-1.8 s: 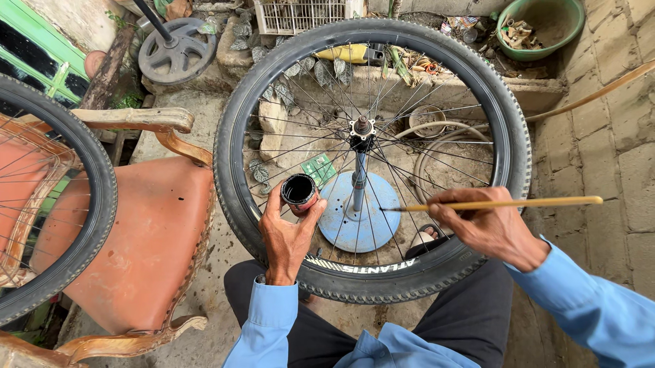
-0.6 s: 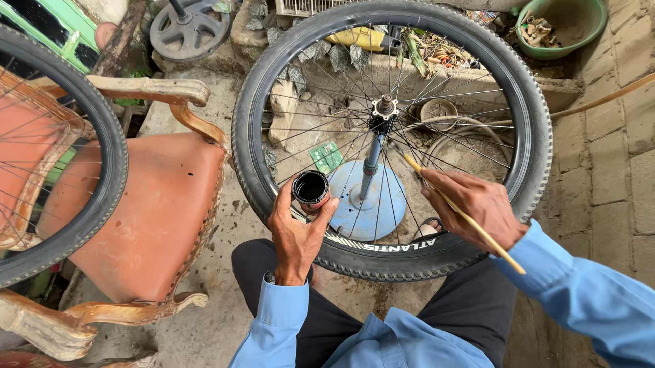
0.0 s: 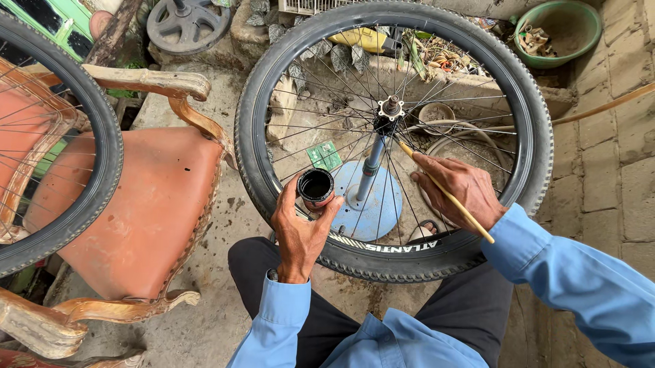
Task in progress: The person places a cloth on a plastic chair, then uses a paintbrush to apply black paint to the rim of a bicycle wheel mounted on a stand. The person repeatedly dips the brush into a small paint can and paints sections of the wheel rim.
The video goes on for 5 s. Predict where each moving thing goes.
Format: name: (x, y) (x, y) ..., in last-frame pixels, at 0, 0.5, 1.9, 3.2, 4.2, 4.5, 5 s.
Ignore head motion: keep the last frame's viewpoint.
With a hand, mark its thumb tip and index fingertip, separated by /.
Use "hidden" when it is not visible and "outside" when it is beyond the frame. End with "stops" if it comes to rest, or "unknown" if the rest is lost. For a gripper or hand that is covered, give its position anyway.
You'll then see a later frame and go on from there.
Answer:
small can of black paint: (316, 189) (318, 189) (317, 190) (321, 192) (367, 196) (368, 198) (359, 195)
long wooden paintbrush: (444, 190) (442, 192) (473, 203) (520, 214) (507, 185) (504, 184) (536, 183)
left hand: (340, 199)/(307, 172) (341, 200)/(310, 173) (340, 201)/(309, 175) (344, 203)/(313, 176) (386, 215)/(361, 177) (386, 217)/(362, 179) (379, 213)/(349, 178)
right hand: (417, 177)/(416, 153) (414, 177)/(413, 153) (436, 186)/(435, 166) (464, 192)/(455, 177) (421, 194)/(419, 186) (420, 195)/(418, 187) (476, 182)/(467, 174)

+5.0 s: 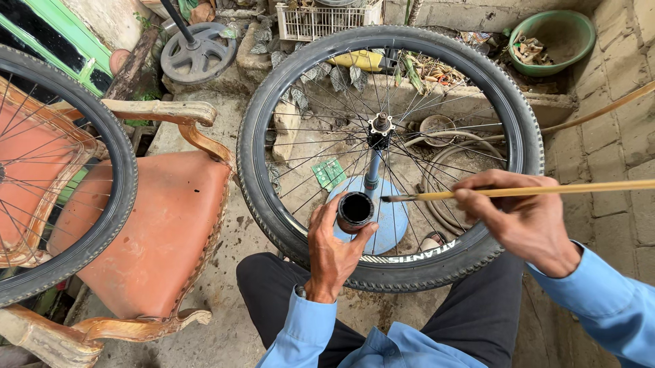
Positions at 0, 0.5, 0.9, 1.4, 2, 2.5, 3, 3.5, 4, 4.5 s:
small can of black paint: (355, 211) (334, 224) (336, 225) (338, 225) (339, 226) (338, 227) (338, 228) (338, 227) (336, 228) (330, 228)
long wooden paintbrush: (522, 191) (491, 203) (492, 217) (489, 247) (475, 261) (507, 259) (521, 262) (524, 241) (513, 244) (500, 246)
left hand: (375, 227)/(345, 194) (354, 237)/(322, 208) (357, 238)/(324, 209) (358, 239)/(326, 208) (359, 239)/(329, 209) (359, 239)/(327, 210) (359, 241)/(327, 211) (358, 239)/(325, 210) (358, 237)/(325, 209) (351, 236)/(321, 208)
right hand: (464, 193)/(455, 185) (438, 197)/(436, 184) (441, 209)/(437, 198) (435, 226)/(432, 217) (429, 243)/(427, 230) (445, 247)/(439, 237) (453, 263)/(444, 250) (464, 258)/(448, 247) (471, 254)/(456, 251) (465, 256)/(456, 256)

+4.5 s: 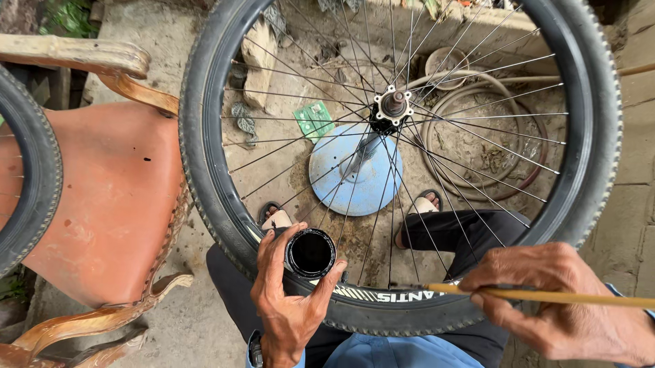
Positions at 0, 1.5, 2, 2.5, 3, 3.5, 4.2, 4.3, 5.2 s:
small can of black paint: (310, 255) (313, 233) (315, 227) (329, 218) (342, 218) (352, 216) stops
long wooden paintbrush: (537, 295) (585, 286) (543, 240) (536, 222) (539, 233) (530, 274) (571, 282) (587, 283) (577, 263)
left hand: (338, 263)/(298, 227) (341, 245)/(295, 209) (342, 243)/(301, 206) (359, 237)/(316, 195) (369, 236)/(329, 194) (379, 236)/(342, 194) stops
right hand: (487, 301)/(473, 295) (486, 265)/(466, 248) (468, 225)/(459, 205) (463, 203)/(456, 189) (469, 213)/(462, 195) (463, 245)/(457, 229) (481, 264)/(473, 248) (491, 265)/(480, 249) (484, 238)/(477, 223)

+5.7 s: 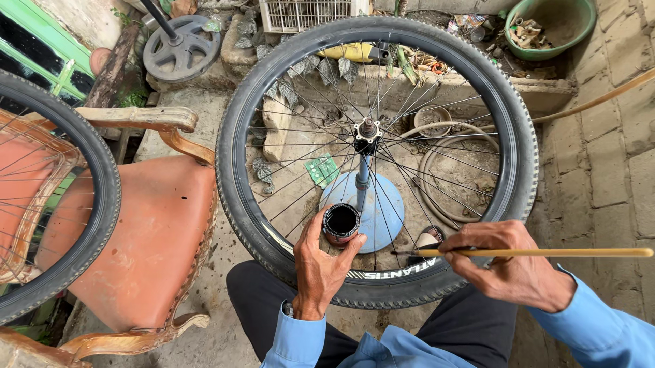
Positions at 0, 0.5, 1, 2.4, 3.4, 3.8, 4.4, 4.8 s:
long wooden paintbrush: (522, 252) (527, 253) (529, 253) (522, 239) (520, 234) (508, 224) (482, 201) (483, 210)
right hand: (452, 257)/(443, 246) (464, 266)/(451, 256) (463, 267)/(448, 255) (453, 241)/(442, 232) (456, 246)/(443, 237) (440, 227)/(431, 220) (421, 196)/(416, 183) (424, 204)/(420, 194)

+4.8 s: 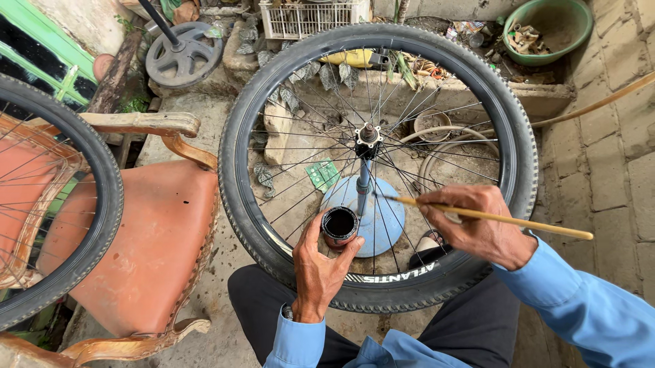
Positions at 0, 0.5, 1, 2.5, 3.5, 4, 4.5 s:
small can of black paint: (340, 226) (341, 228) (342, 228) (342, 228) (316, 235) (328, 242) (332, 244)
long wooden paintbrush: (483, 215) (513, 260) (501, 227) (482, 224) (462, 228) (436, 207) (433, 212)
left hand: (360, 240)/(332, 210) (363, 242)/(334, 212) (363, 242)/(335, 211) (364, 243)/(336, 213) (339, 248)/(308, 219) (351, 256)/(320, 226) (355, 259)/(324, 228)
right hand: (425, 209)/(421, 199) (452, 270)/(440, 255) (443, 235)/(433, 228) (427, 218)/(422, 208) (420, 209)/(414, 189) (406, 192)/(398, 177) (406, 196)/(398, 178)

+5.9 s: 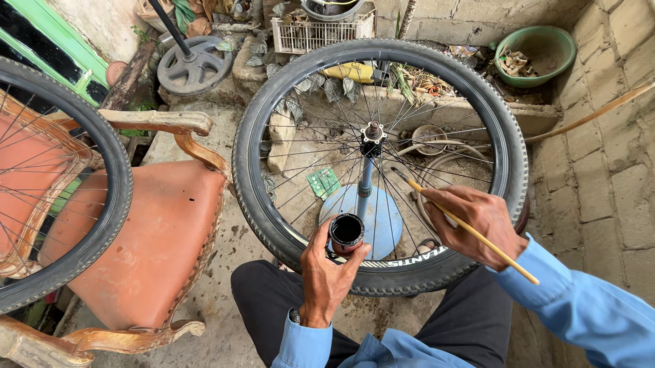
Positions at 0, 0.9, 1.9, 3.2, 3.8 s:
small can of black paint: (347, 233) (361, 235) (364, 237) (375, 243) (368, 240)
long wooden paintbrush: (465, 225) (450, 211) (442, 193) (490, 203) (519, 210)
left hand: (367, 246)/(339, 218) (382, 251)/(355, 219) (384, 253)/(358, 221) (395, 258)/(369, 223) (388, 256)/(358, 221)
right hand: (430, 209)/(423, 191) (417, 192)/(410, 175) (417, 177)/(410, 162) (419, 229)/(416, 222) (461, 221)/(451, 213)

